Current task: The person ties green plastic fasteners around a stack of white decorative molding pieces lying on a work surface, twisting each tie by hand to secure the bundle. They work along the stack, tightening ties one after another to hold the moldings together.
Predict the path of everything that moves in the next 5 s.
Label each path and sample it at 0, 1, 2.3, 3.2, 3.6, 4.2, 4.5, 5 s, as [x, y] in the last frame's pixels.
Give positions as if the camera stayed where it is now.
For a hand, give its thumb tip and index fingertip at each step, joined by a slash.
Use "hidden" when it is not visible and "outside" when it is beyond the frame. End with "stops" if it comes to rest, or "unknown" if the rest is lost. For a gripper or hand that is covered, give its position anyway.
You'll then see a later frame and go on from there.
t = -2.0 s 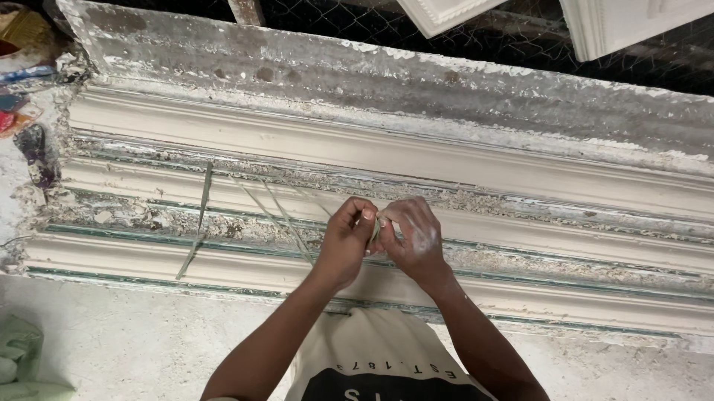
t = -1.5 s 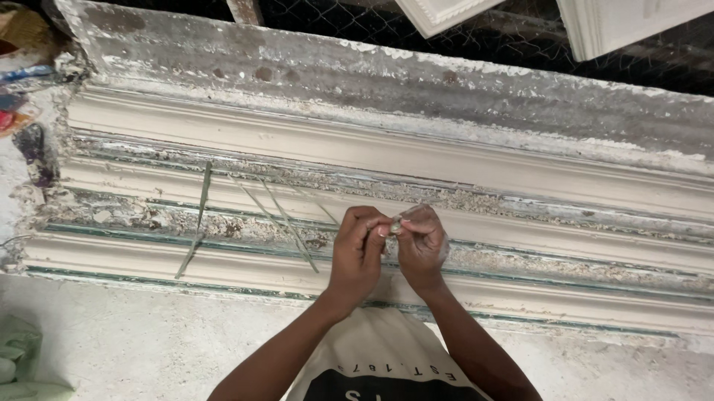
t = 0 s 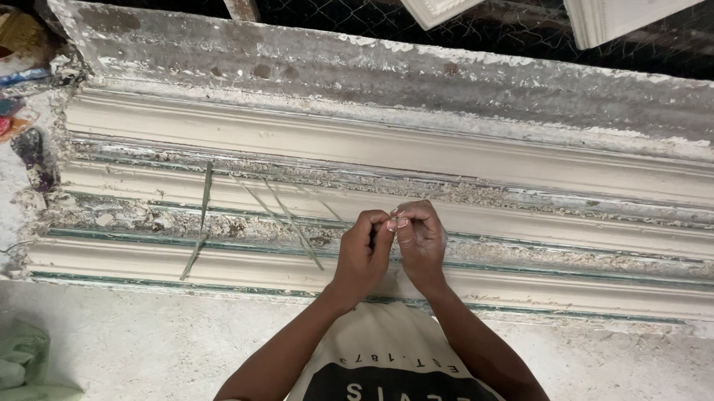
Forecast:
green plastic tie strip: [393, 222] [399, 219] [395, 210] [408, 233] [406, 218] [371, 221] [401, 220] [352, 236]
left hand: [392, 224]/[390, 222] [395, 232]/[395, 211] [382, 222]/[392, 223] [397, 251]/[409, 252] [374, 230]/[393, 237] [365, 195]/[356, 197] [377, 235]/[389, 232] [352, 217]/[345, 214]
right hand: [398, 220]/[400, 218] [414, 217]/[414, 216] [424, 205]/[419, 213] [425, 223]/[423, 226] [425, 210]/[428, 214] [384, 251]/[396, 247] [423, 215]/[428, 218] [379, 252]/[388, 249]

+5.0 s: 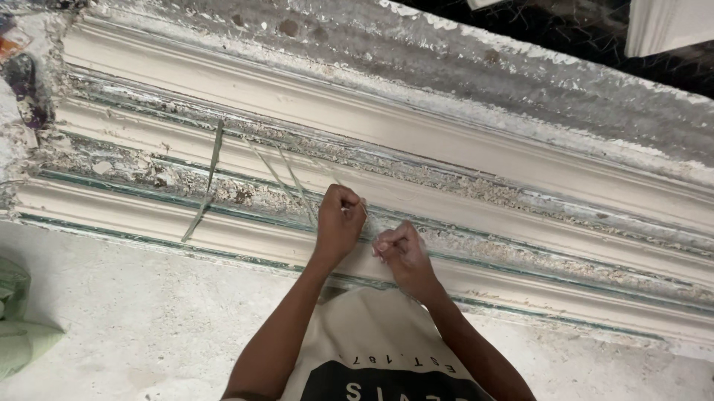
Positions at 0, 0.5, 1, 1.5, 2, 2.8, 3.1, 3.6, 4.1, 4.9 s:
green plastic tie strip: [369, 228] [370, 199] [369, 177] stops
green plastic tie strip: [299, 187] [301, 199] [333, 212] [328, 190] [325, 179] [323, 208] [331, 171] [337, 181] [335, 199] [320, 208]
left hand: [364, 203]/[357, 200] [327, 227]/[335, 216] [344, 241]/[352, 233] [337, 210]/[350, 221] [332, 201]/[344, 214] [309, 214]/[320, 206] [318, 185]/[324, 184] [332, 207]/[333, 203] [333, 238]/[339, 229] [331, 199]/[339, 205]
right hand: [385, 242]/[394, 240] [394, 181]/[390, 186] [372, 203]/[351, 213] [376, 180]/[360, 187] [351, 174]/[329, 174] [348, 224]/[341, 221] [356, 195]/[345, 184] [348, 187]/[337, 184] [348, 225]/[342, 225] [344, 206]/[339, 200]

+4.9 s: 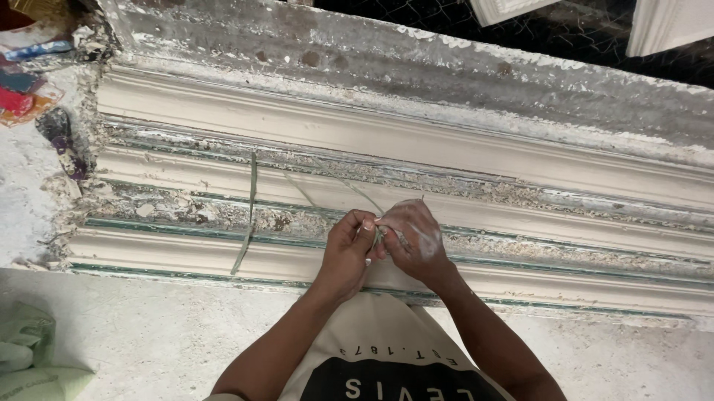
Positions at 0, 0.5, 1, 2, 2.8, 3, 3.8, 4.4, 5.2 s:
green plastic tie strip: [378, 233] [394, 233] [382, 215] [393, 208] [395, 191] [378, 205] [380, 211] [395, 210] [402, 205]
left hand: [373, 220]/[379, 225] [385, 227]/[386, 228] [378, 223]/[381, 214] [390, 210]/[389, 215] [383, 201]/[387, 195] [378, 204]/[387, 203] [370, 226]/[364, 227] [393, 229]/[403, 226] [393, 219]/[399, 218]
right hand: [387, 226]/[383, 222] [395, 227]/[405, 230] [390, 216]/[388, 212] [395, 211]/[398, 208] [404, 195]/[407, 176] [382, 205]/[375, 196] [392, 204]/[383, 206] [423, 197]/[420, 202] [422, 187]/[421, 195]

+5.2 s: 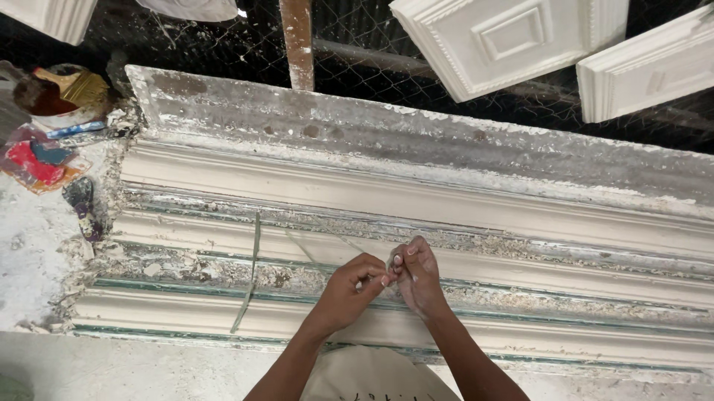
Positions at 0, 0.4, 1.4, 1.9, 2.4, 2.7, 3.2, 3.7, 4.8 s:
green plastic tie strip: [393, 267] [364, 256] [371, 263] [405, 292] [416, 278] [426, 263] [429, 252] stops
green plastic tie strip: [353, 246] [353, 246] [353, 246] [353, 246] [353, 246] [370, 250] [367, 249] [404, 270] [465, 259]
left hand: [385, 281]/[390, 279] [349, 245]/[349, 240] [358, 254]/[352, 243] [396, 290]/[390, 294] [377, 283]/[377, 276] [371, 275]/[381, 261] [386, 271]/[394, 262] [389, 287]/[390, 285] [427, 268]/[418, 255]
right hand: [410, 251]/[410, 257] [375, 271]/[382, 274] [387, 289]/[391, 288] [421, 275]/[423, 280] [428, 262]/[422, 268] [422, 240]/[428, 230] [420, 258]/[403, 266] [410, 252]/[397, 259] [434, 252]/[424, 264]

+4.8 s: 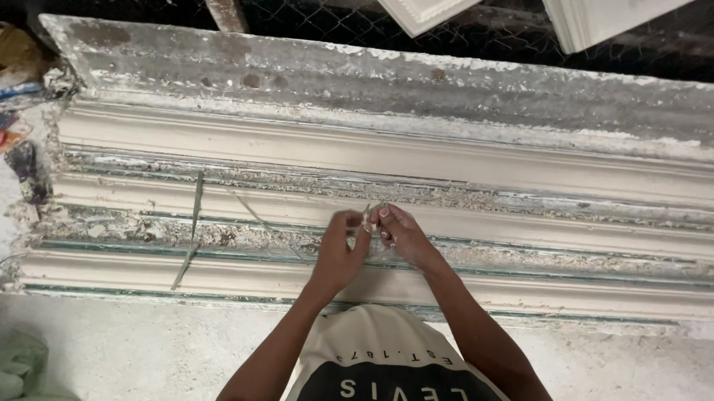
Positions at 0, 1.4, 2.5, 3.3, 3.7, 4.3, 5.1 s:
green plastic tie strip: [368, 216] [387, 215] [401, 248] [393, 231] [390, 234] [385, 224] [381, 217]
left hand: [367, 228]/[359, 215] [378, 234]/[379, 234] [387, 267]/[393, 263] [385, 225]/[389, 230] [381, 231]/[385, 232] [380, 231]/[386, 226] [380, 222]/[380, 224]
right hand: [381, 211]/[373, 224] [388, 219]/[375, 217] [398, 265]/[391, 262] [394, 233]/[407, 227] [392, 234]/[402, 234] [393, 224]/[391, 218] [387, 221]/[387, 217]

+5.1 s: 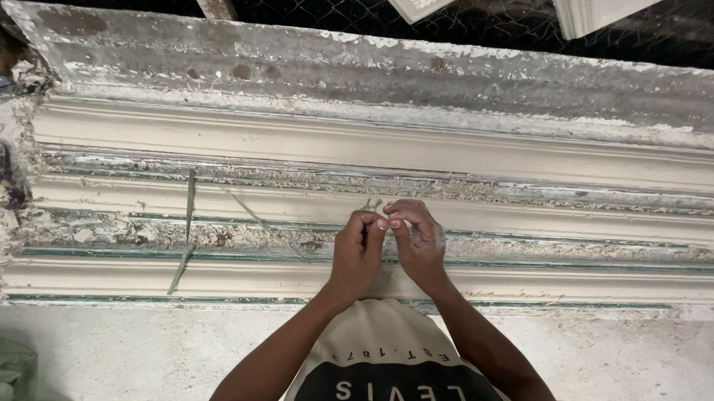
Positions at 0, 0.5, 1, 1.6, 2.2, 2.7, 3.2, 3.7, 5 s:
green plastic tie strip: [387, 218] [390, 221] [387, 222] [387, 241] [397, 231] [373, 217] [400, 230] [395, 220] [363, 219]
left hand: [384, 222]/[384, 224] [387, 227]/[390, 221] [377, 225]/[384, 221] [371, 239]/[367, 251] [388, 251]/[403, 250] [356, 211]/[369, 212] [394, 246]/[390, 244] [366, 222]/[379, 231] [349, 216]/[354, 221]
right hand: [391, 221]/[391, 216] [397, 221]/[394, 218] [389, 224]/[389, 202] [409, 233]/[407, 242] [412, 211]/[411, 214] [406, 227]/[410, 230] [420, 213]/[420, 218] [416, 219]/[418, 224] [376, 193]/[373, 197]

